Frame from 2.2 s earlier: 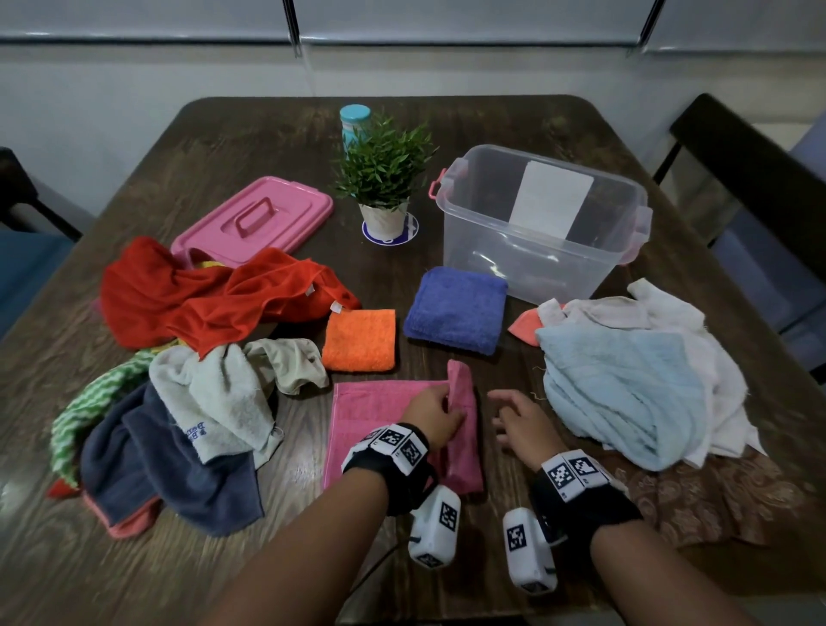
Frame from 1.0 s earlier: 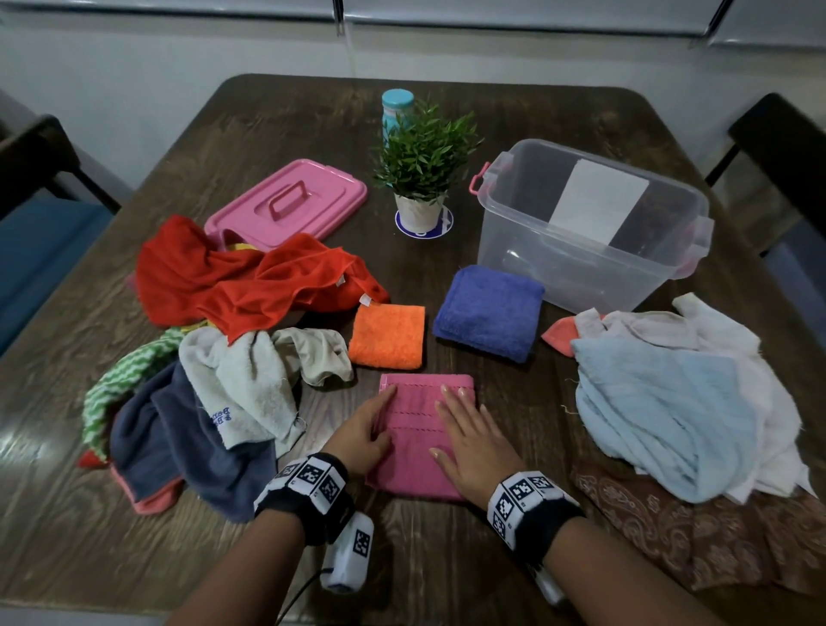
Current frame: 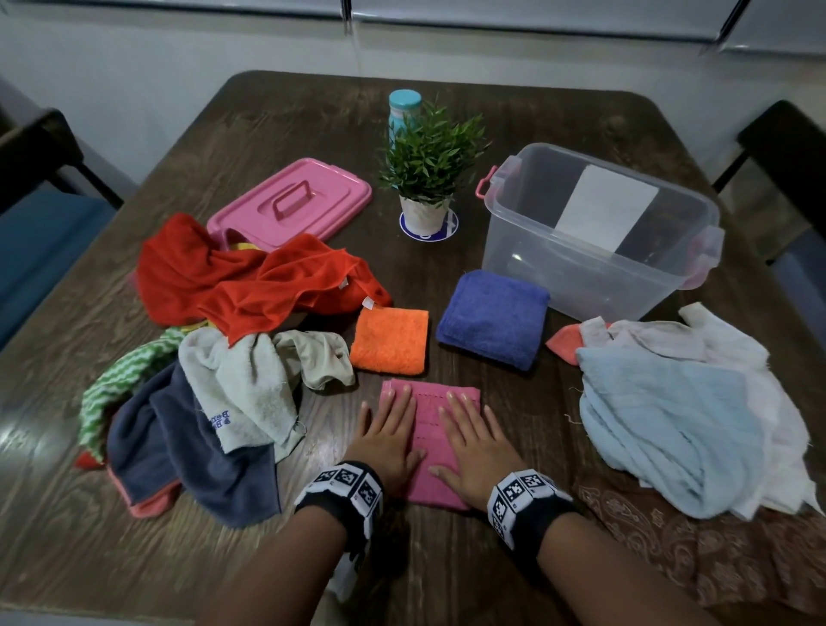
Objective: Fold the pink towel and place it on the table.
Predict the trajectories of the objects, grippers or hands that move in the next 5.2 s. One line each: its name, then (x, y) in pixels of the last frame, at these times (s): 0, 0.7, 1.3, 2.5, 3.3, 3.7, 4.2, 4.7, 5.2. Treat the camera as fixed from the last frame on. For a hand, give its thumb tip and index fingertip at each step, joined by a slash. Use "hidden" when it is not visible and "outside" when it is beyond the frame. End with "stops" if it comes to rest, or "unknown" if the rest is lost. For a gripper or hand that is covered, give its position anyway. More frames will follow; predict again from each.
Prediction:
pink towel: (430, 441) (428, 443) (427, 439) (432, 416) (441, 384) (427, 407) (481, 369) (498, 317) (500, 300)
left hand: (427, 445)/(413, 393) (405, 512)/(412, 437) (392, 478)/(418, 429) (411, 392)/(391, 406) (410, 343)/(402, 346) (388, 349)/(383, 356) (448, 384)/(420, 348) (464, 318)/(452, 290) (462, 299)/(467, 274)
right hand: (431, 469)/(449, 428) (443, 510)/(445, 454) (459, 486)/(445, 460) (465, 397)/(460, 405) (478, 346)/(474, 353) (460, 384)/(452, 388) (506, 331)/(501, 342) (522, 315)/(537, 314) (539, 301)/(534, 278)

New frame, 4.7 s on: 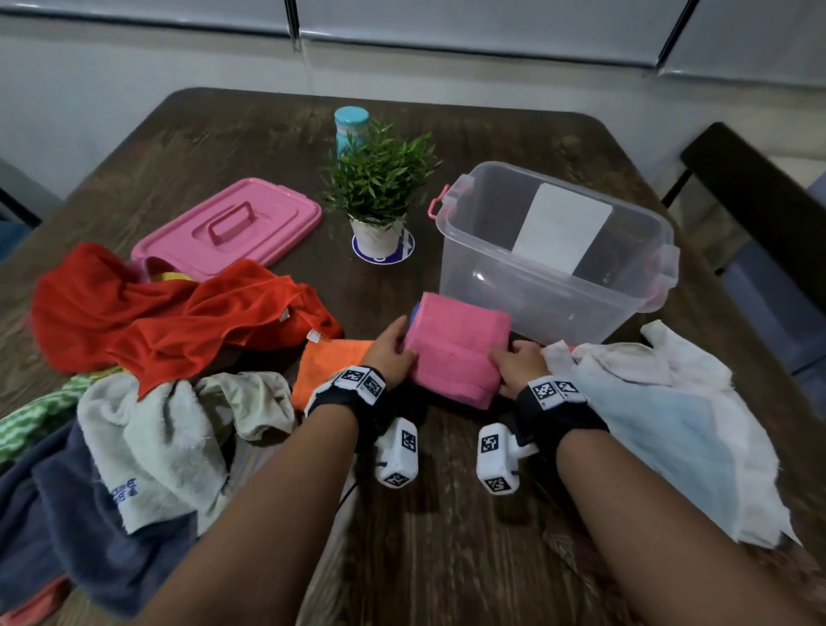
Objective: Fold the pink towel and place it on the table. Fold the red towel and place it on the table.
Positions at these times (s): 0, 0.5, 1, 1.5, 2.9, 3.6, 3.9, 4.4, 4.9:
pink towel: (457, 346) (457, 328) (456, 340) (456, 348) stops
red towel: (219, 320) (219, 320) (219, 320) (229, 313) (378, 356) (410, 358) (394, 441) (385, 491) (396, 506)
left hand: (420, 349)/(407, 318) (416, 330)/(421, 302) (411, 362)/(406, 336) (248, 355)/(259, 339) (330, 298)/(381, 262) (268, 313)/(295, 292) (319, 438)/(330, 434) (302, 484)/(293, 488) (282, 512)/(277, 510)
right hand: (482, 343)/(499, 340) (499, 329)/(491, 303) (469, 356)/(481, 330) (369, 425)/(366, 392) (397, 276)/(398, 243) (593, 280)/(564, 289) (501, 451)/(496, 474) (478, 472)/(478, 481) (488, 504)/(494, 510)

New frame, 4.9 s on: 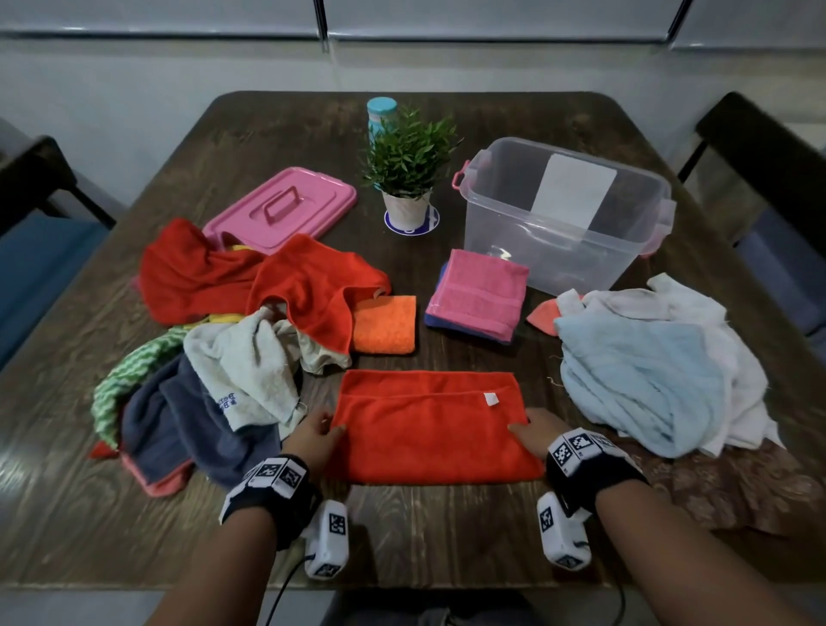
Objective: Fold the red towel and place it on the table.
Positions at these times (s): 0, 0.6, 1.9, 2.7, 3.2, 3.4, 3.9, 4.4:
red towel: (432, 427) (431, 340) (440, 454) (431, 431) (435, 406) (433, 405) (435, 423) (436, 428)
left hand: (342, 427)/(338, 426) (338, 317)/(342, 328) (401, 464)/(389, 396) (420, 472)/(425, 461) (375, 427)/(381, 399) (341, 415)/(354, 393) (339, 410)/(344, 412) (339, 395)/(344, 390)
right hand: (510, 419)/(515, 427) (523, 302)/(522, 297) (480, 448)/(477, 402) (426, 533)/(445, 474) (506, 412)/(498, 416) (513, 392)/(506, 399) (511, 407)/(505, 401) (518, 396)/(510, 400)

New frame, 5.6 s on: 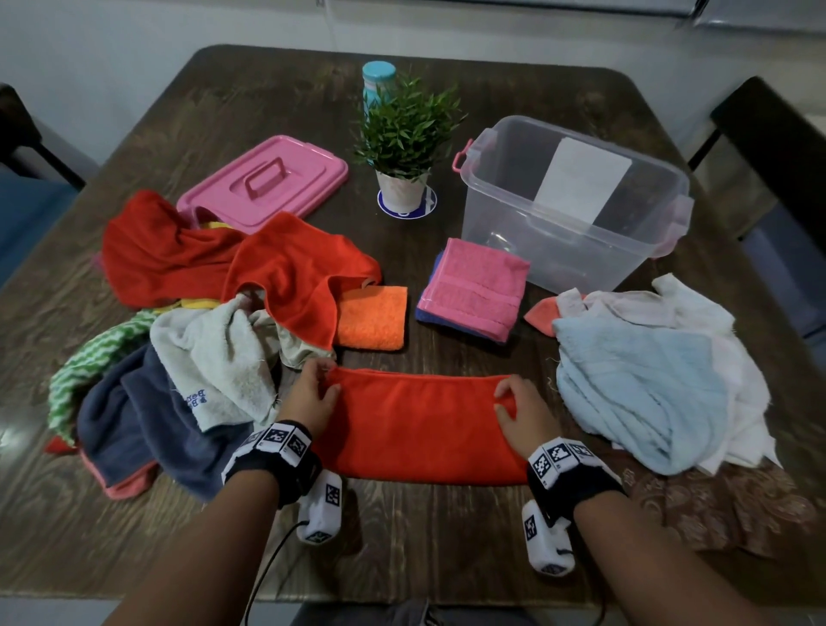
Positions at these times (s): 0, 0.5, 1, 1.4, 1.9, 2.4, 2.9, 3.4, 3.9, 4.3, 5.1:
red towel: (421, 426) (424, 426) (424, 425) (424, 426) (425, 424) (426, 425) (426, 425) (461, 417) (471, 411) (431, 421) (427, 424)
left hand: (337, 385)/(335, 368) (339, 365)/(328, 354) (428, 463)/(405, 385) (409, 466)/(360, 375) (428, 475)/(407, 384) (398, 465)/(353, 370) (413, 456)/(388, 388) (512, 396)/(484, 413) (483, 388)/(491, 367) (399, 421)/(418, 373) (395, 429)/(396, 372)
right hand: (498, 407)/(497, 396) (502, 407)/(504, 389) (421, 448)/(433, 397) (452, 447)/(482, 392) (427, 446)/(448, 431) (444, 456)/(491, 388) (495, 420)/(517, 417) (520, 379)/(518, 395) (538, 388)/(530, 388) (451, 404)/(456, 369) (434, 451)/(446, 385)

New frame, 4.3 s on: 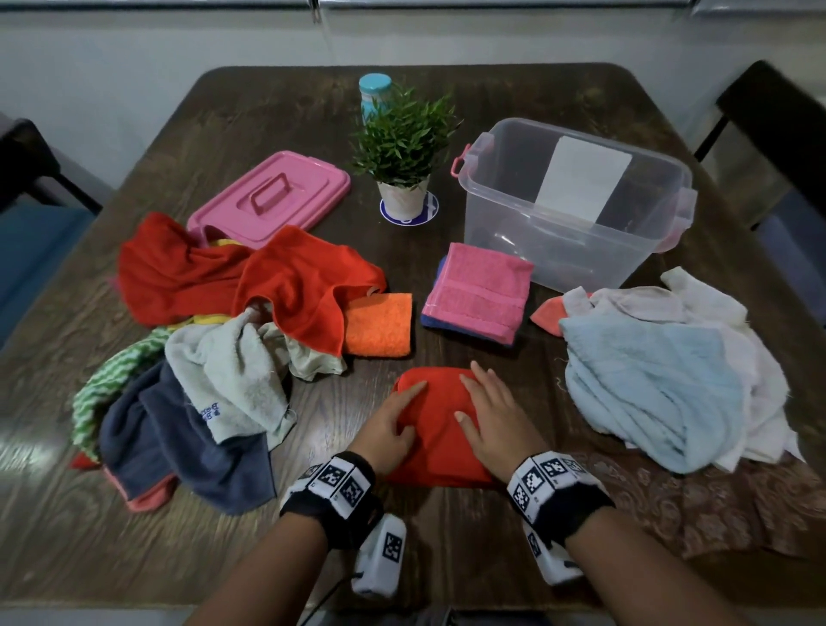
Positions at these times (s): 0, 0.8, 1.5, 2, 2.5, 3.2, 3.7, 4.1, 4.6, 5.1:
red towel: (439, 426) (435, 429) (436, 409) (438, 413) (442, 413) (443, 413) (442, 397) (451, 366) (480, 285) (480, 274)
left hand: (407, 428)/(424, 378) (404, 436)/(403, 379) (419, 417)/(408, 357) (403, 428)/(399, 367) (439, 430)/(423, 378) (441, 432)/(418, 375) (423, 366)/(392, 344) (410, 363)/(407, 346) (438, 280)/(449, 253) (442, 287)/(447, 246)
right hand: (457, 408)/(462, 373) (444, 456)/(453, 390) (455, 430)/(461, 379) (453, 464)/(466, 403) (443, 445)/(453, 408) (472, 402)/(505, 382) (458, 373)/(465, 368) (485, 342)/(498, 318) (516, 279)/(521, 249) (515, 300)/(526, 256)

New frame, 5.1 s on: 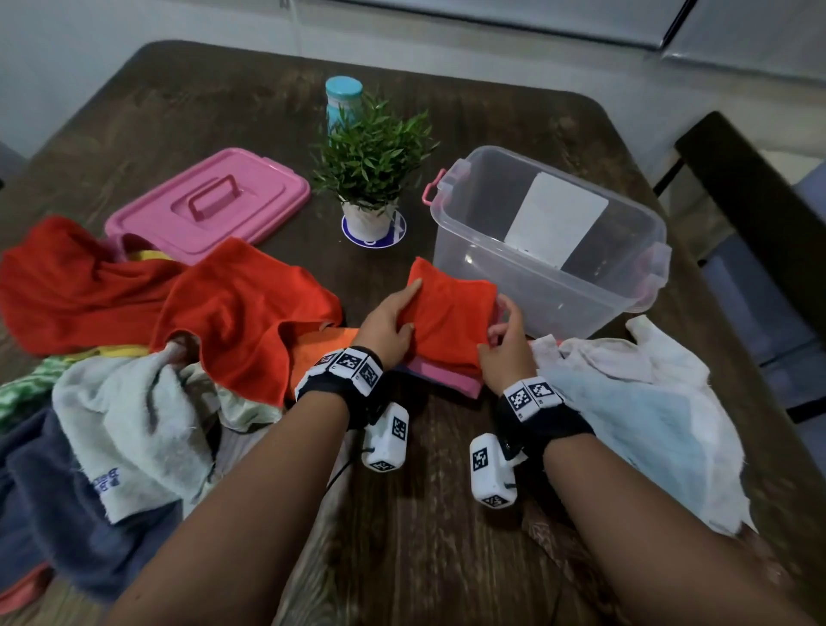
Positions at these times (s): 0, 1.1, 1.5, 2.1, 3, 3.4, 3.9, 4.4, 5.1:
red towel: (243, 314) (243, 312) (248, 296) (314, 344) (370, 363) (385, 484) (375, 502) (373, 477) (379, 464)
left hand: (406, 328)/(415, 282) (244, 389)/(246, 347) (216, 308)/(216, 309) (264, 281)/(263, 258) (232, 295)/(249, 294) (298, 503)/(295, 500) (300, 488)/(284, 463) (284, 487)/(278, 478) (268, 439)/(280, 431)
right hand: (485, 348)/(499, 300) (416, 399)/(416, 351) (369, 384)/(367, 332) (360, 219)/(353, 225) (522, 325)/(505, 352) (464, 498)/(475, 514) (441, 501)/(448, 493) (452, 489)/(453, 479) (463, 460)/(475, 483)

